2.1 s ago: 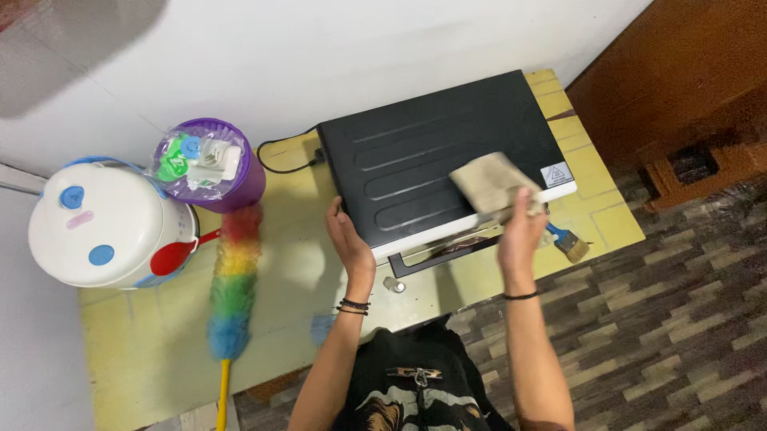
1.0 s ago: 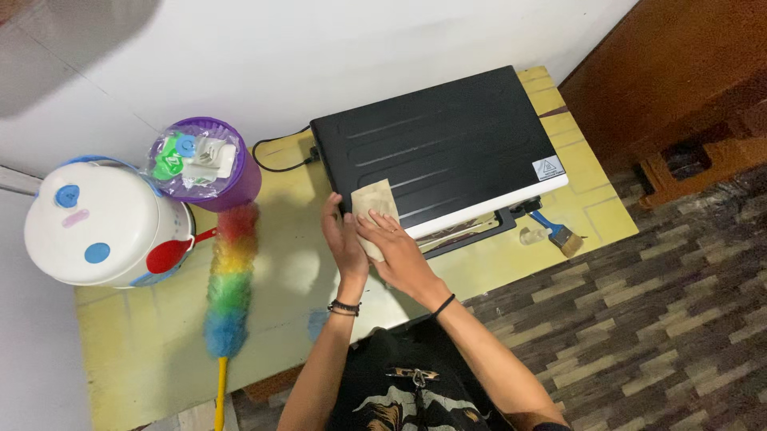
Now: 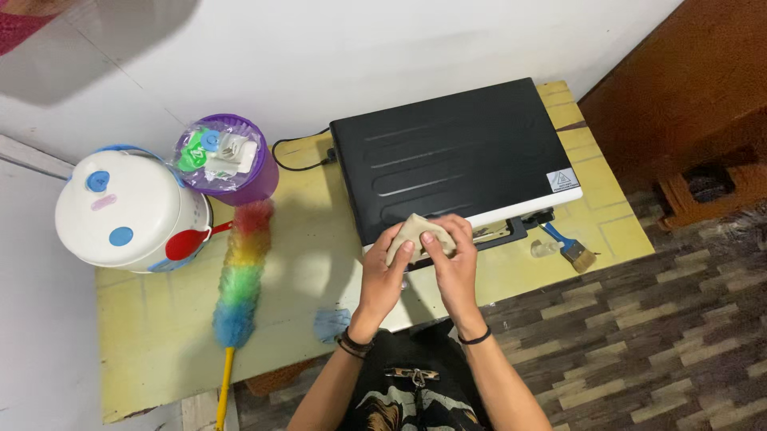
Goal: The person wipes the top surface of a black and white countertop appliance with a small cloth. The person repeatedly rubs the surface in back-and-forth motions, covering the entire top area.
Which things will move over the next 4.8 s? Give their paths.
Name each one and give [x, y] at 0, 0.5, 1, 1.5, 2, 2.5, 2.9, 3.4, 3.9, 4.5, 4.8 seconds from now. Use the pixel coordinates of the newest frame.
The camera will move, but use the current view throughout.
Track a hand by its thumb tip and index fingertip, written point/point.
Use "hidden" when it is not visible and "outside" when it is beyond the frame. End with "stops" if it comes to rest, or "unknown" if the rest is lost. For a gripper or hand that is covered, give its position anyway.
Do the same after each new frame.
small beige cloth: [417, 237] [499, 194] [480, 163] [371, 226] [353, 139] [366, 226] [367, 233] [364, 223] [356, 211] [382, 197] [395, 213]
left hand: [411, 244]/[411, 227] [372, 230]/[360, 213] [349, 203]/[336, 191] [315, 229]/[316, 205] [308, 232]/[313, 206] [307, 233]/[312, 204] [307, 231]/[312, 203] [308, 227]/[313, 202] [317, 219]/[320, 201] [333, 211]/[328, 201] [332, 212]/[328, 202]
right hand: [424, 235]/[428, 222] [503, 186]/[506, 184] [474, 173]/[477, 147] [382, 247]/[357, 229] [362, 145]/[350, 128] [375, 247]/[350, 235] [375, 266]/[353, 243] [379, 225]/[350, 214] [363, 225]/[346, 200] [385, 209]/[381, 182] [404, 227]/[393, 200]

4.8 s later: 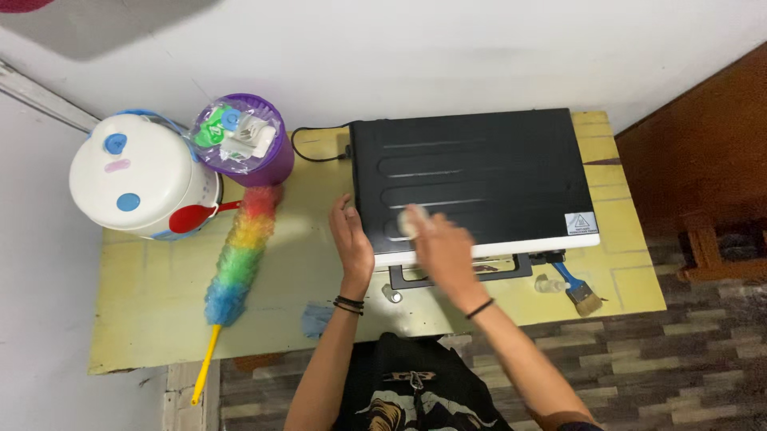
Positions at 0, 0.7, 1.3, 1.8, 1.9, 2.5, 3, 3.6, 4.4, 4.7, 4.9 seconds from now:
small beige cloth: [412, 220] [393, 230] [441, 211] [522, 221] [508, 217] [510, 229] [415, 226] [454, 199] [485, 187] [573, 174] [553, 199]
left hand: [349, 209]/[347, 197] [338, 214]/[347, 197] [343, 212]/[354, 198] [356, 210]/[353, 197] [358, 209]/[353, 196] [363, 210]/[353, 195] [378, 215]/[361, 190] [385, 214]/[364, 185] [396, 190]/[365, 168] stops
right hand: [419, 235]/[413, 207] [396, 246]/[396, 228] [436, 224]/[440, 223] [521, 229]/[527, 218] [504, 226]/[512, 216] [511, 235]/[522, 226] [413, 244]/[415, 222] [456, 215]/[459, 194] [489, 203]/[488, 184] [572, 188]/[574, 169] [553, 217]/[553, 196]

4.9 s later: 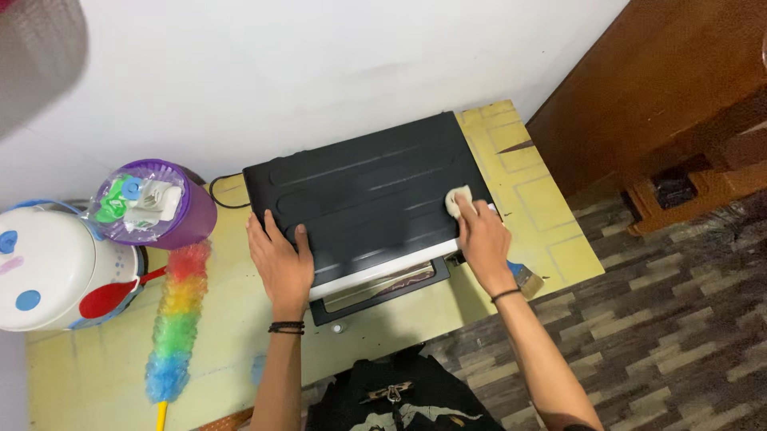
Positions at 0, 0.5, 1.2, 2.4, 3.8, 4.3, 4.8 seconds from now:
small beige cloth: [458, 201] [409, 188] [343, 191] [361, 170] [263, 265] [275, 267] [270, 265]
left hand: [300, 226]/[264, 212] [297, 226]/[260, 213] [277, 232]/[252, 219] [238, 246]/[240, 229] [241, 268]/[248, 248] [293, 275]/[273, 261] [285, 290]/[267, 261]
right hand: [462, 219]/[457, 199] [417, 204]/[413, 186] [348, 205]/[345, 190] [362, 178]/[363, 167] [278, 276]/[261, 256] [305, 286]/[302, 255] [367, 235]/[368, 207]

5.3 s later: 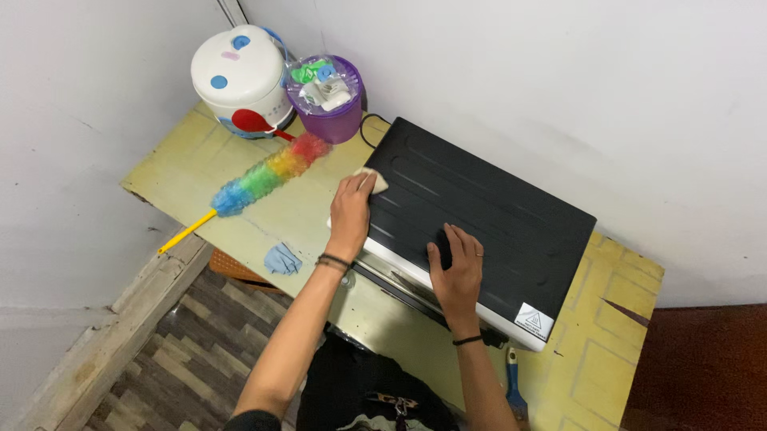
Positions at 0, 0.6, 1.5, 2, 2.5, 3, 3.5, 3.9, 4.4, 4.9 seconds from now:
small beige cloth: [370, 181] [361, 214] [364, 211] [386, 162] [362, 200] [400, 136] [367, 198] [400, 145] [397, 157] [369, 214]
left hand: [360, 197]/[373, 174] [351, 238]/[365, 211] [354, 230]/[368, 205] [374, 178]/[389, 159] [355, 221]/[368, 194] [392, 144]/[405, 128] [359, 219]/[372, 196] [394, 153]/[406, 138] [387, 172]/[403, 158] [357, 229]/[374, 211]

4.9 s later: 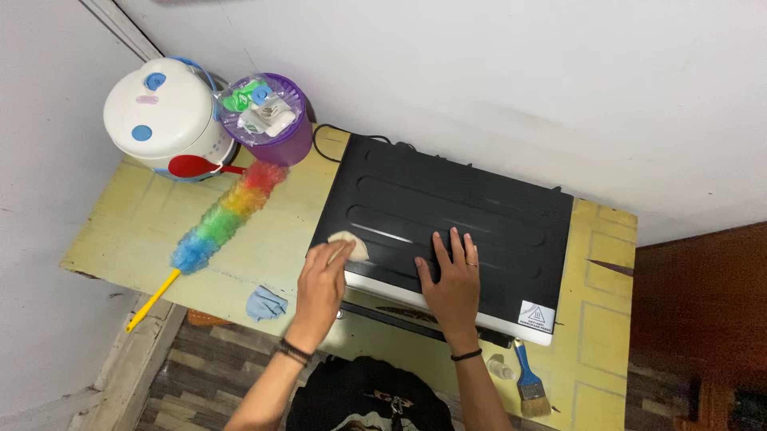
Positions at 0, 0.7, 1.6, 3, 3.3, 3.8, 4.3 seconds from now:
small beige cloth: [348, 245] [349, 254] [357, 246] [376, 227] [454, 250] [434, 223] [376, 211]
left hand: [339, 265]/[352, 242] [338, 274]/[350, 252] [356, 266]/[365, 244] [375, 246]/[381, 221] [448, 266]/[464, 249] [434, 238]/[442, 220] [374, 225]/[380, 205]
right hand: [418, 259]/[435, 235] [418, 259]/[434, 236] [426, 260]/[437, 242] [549, 271]/[557, 257] [549, 270]/[555, 256] [552, 271]/[557, 257] [556, 273]/[558, 257]

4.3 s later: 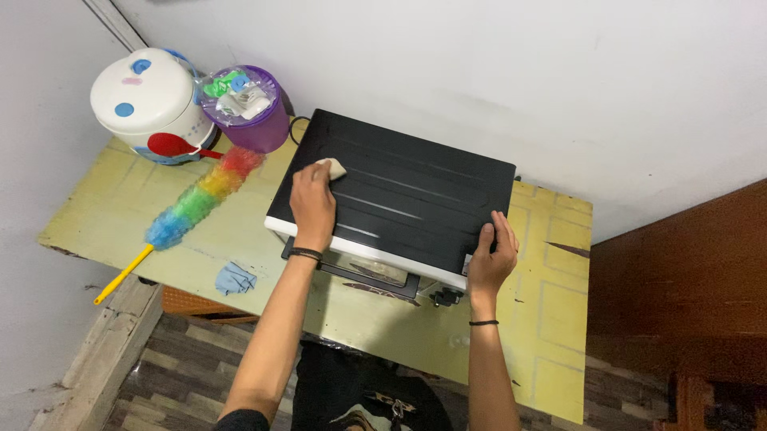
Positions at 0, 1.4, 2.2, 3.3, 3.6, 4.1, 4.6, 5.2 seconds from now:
small beige cloth: [328, 170] [427, 213] [408, 229] [321, 206] [384, 223] [334, 207] [411, 233] [314, 208]
left hand: [326, 183]/[331, 164] [417, 227]/[432, 214] [394, 250]/[414, 231] [316, 222]/[322, 203] [380, 242]/[391, 221] [328, 218]/[332, 203] [401, 255]/[417, 233] [320, 226]/[322, 204]

